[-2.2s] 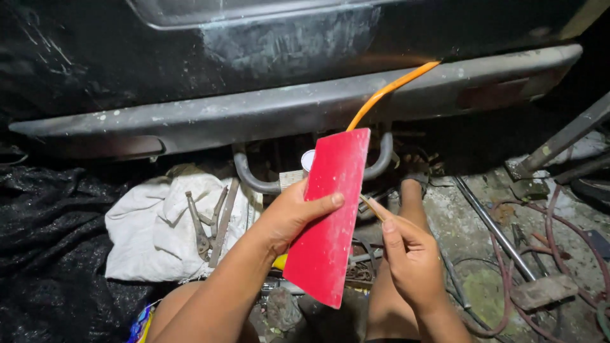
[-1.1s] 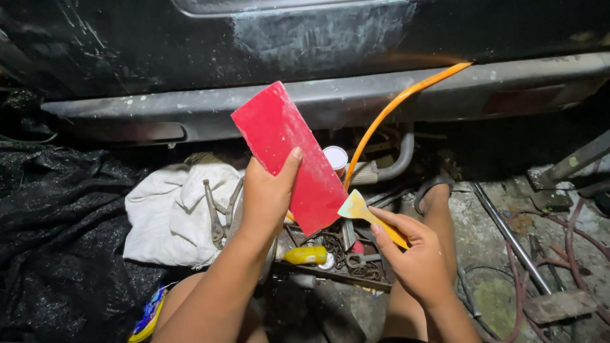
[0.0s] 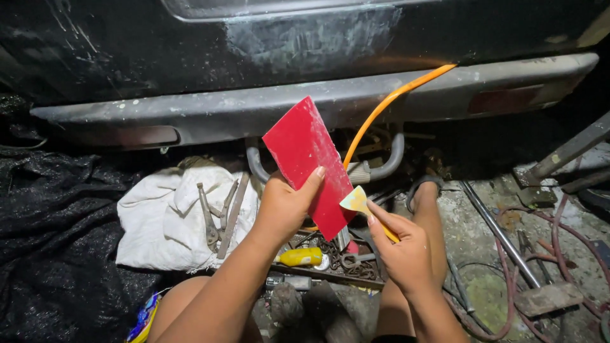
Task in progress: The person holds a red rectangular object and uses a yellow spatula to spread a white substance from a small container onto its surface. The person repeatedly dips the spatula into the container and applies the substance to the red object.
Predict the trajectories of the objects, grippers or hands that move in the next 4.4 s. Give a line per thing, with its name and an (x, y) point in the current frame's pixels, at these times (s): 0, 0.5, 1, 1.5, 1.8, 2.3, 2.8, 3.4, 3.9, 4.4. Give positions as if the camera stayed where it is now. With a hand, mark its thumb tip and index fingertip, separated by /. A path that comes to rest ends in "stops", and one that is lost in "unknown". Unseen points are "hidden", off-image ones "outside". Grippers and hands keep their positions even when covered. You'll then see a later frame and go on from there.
red rectangular plastic sheet: (310, 168) (304, 172) (306, 170) (341, 180) (354, 191) (363, 220) (335, 195) (274, 167) (320, 200) (311, 204)
yellow spatula: (368, 212) (363, 210) (369, 213) (380, 207) (388, 200) (413, 196) (379, 207) (347, 221) (366, 213) (358, 216)
left hand: (321, 173)/(321, 186) (313, 173)/(307, 192) (317, 170)/(308, 191) (347, 181)/(347, 192) (358, 195)/(356, 202) (369, 225)/(365, 229) (341, 187)/(341, 190) (290, 165)/(287, 173) (329, 205)/(323, 209) (312, 173)/(319, 174)
right hand: (372, 220)/(370, 200) (369, 222)/(368, 201) (373, 225)/(374, 202) (382, 217)/(384, 197) (390, 211)/(392, 192) (415, 207)/(420, 188) (384, 219)/(383, 197) (351, 234)/(349, 212) (371, 222)/(367, 202) (376, 230)/(359, 211)

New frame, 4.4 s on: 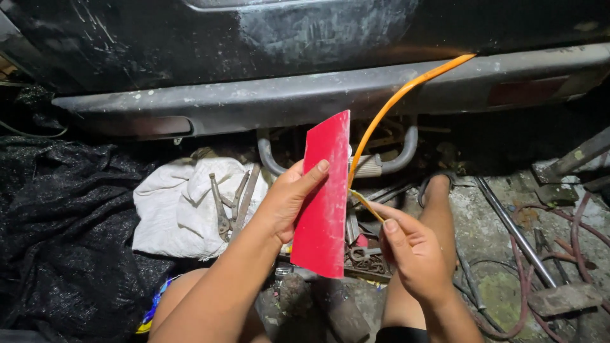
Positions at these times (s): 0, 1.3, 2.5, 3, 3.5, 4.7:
red rectangular plastic sheet: (322, 195) (341, 174) (363, 198) (351, 208) (345, 183) (377, 208)
yellow spatula: (370, 208) (391, 216) (390, 208) (378, 206) (386, 207) (431, 183)
left hand: (324, 163)/(331, 165) (357, 162)/(334, 146) (360, 175)/(367, 190) (359, 182)/(359, 200) (335, 157)/(334, 182) (383, 187)/(376, 208)
right hand: (387, 222)/(371, 203) (404, 229)/(391, 208) (394, 224)/(395, 200) (383, 222)/(379, 202) (392, 223)/(393, 198) (431, 195)/(439, 175)

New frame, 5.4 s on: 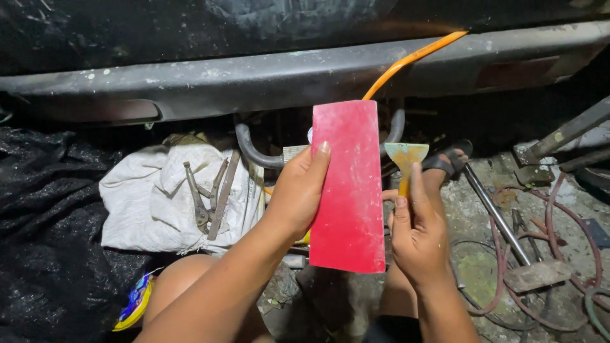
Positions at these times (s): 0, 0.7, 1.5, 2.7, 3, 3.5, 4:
yellow spatula: (405, 171) (399, 172) (395, 177) (389, 180) (390, 180) (391, 179) (397, 175)
left hand: (327, 144)/(347, 158) (325, 143)/(349, 154) (332, 145)/(350, 158) (330, 151)/(344, 159) (334, 152)/(346, 161) (339, 155)/(351, 164) (344, 160)/(356, 170)
right hand: (406, 201)/(419, 166) (396, 199)/(402, 174) (380, 203)/(392, 178) (378, 205)/(387, 176) (384, 203)/(392, 178) (383, 203)/(391, 178) (381, 204)/(387, 179)

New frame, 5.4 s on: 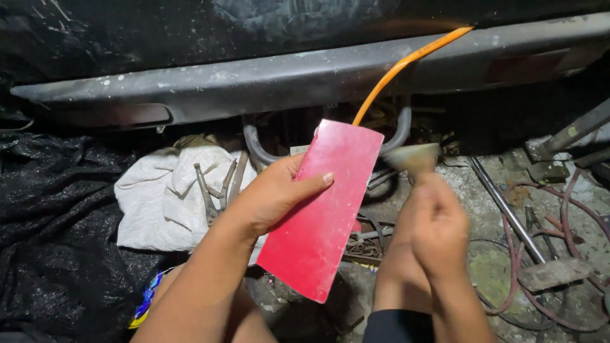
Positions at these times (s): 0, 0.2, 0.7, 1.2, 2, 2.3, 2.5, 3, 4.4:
red rectangular plastic sheet: (321, 210) (322, 208) (326, 207) (328, 180) (318, 210) (302, 198) (305, 185) (339, 203) (313, 180)
yellow spatula: (417, 168) (423, 175) (400, 193) (375, 192) (397, 192) (369, 189) (380, 180) (393, 180) (362, 189)
left hand: (331, 178)/(336, 179) (333, 178)/(340, 177) (338, 175)/(341, 176) (327, 164)/(328, 153) (321, 176)/(325, 175) (305, 160)/(308, 155) (304, 152)/(306, 148) (340, 170)/(343, 168) (305, 156)/(310, 143)
right hand: (424, 191)/(420, 172) (429, 201)/(432, 184) (406, 210)/(398, 189) (382, 208)/(385, 185) (406, 184)/(417, 230) (383, 186)/(374, 202) (395, 188)/(380, 174) (405, 193)/(391, 178) (373, 208)/(366, 210)

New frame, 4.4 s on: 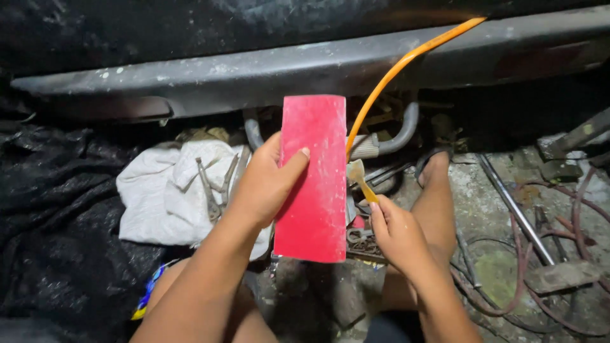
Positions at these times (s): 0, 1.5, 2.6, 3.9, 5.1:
red rectangular plastic sheet: (312, 178) (309, 209) (305, 208) (319, 127) (340, 166)
yellow spatula: (364, 187) (348, 218) (379, 175) (421, 167) (398, 192)
left hand: (304, 153)/(309, 139) (320, 171)/(328, 164) (316, 178)/(315, 163) (311, 126)/(310, 120) (350, 176)/(347, 169)
right hand: (374, 206)/(367, 208) (353, 216)/(365, 254) (381, 201)/(370, 197) (428, 195)/(426, 162) (400, 206)/(401, 184)

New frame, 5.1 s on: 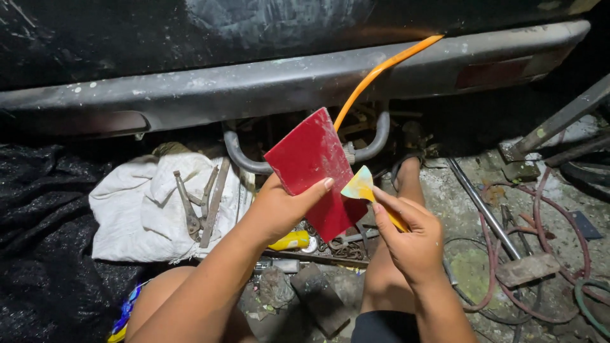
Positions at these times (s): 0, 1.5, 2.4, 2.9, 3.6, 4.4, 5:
red rectangular plastic sheet: (317, 173) (315, 201) (306, 190) (338, 187) (356, 190) (345, 185) (338, 183)
yellow spatula: (373, 196) (357, 203) (381, 173) (372, 178) (382, 173) (375, 177) (371, 178)
left hand: (327, 183)/(324, 176) (325, 217)/(326, 202) (314, 175)/(309, 168) (347, 172)/(339, 163) (356, 167)/(350, 162) (354, 174)/(342, 161) (348, 175)/(337, 158)
right hand: (375, 209)/(375, 188) (357, 216)/(364, 193) (380, 199)/(388, 169) (376, 204)/(383, 181) (382, 191)/(386, 171) (369, 202)/(362, 191) (357, 216)/(368, 186)

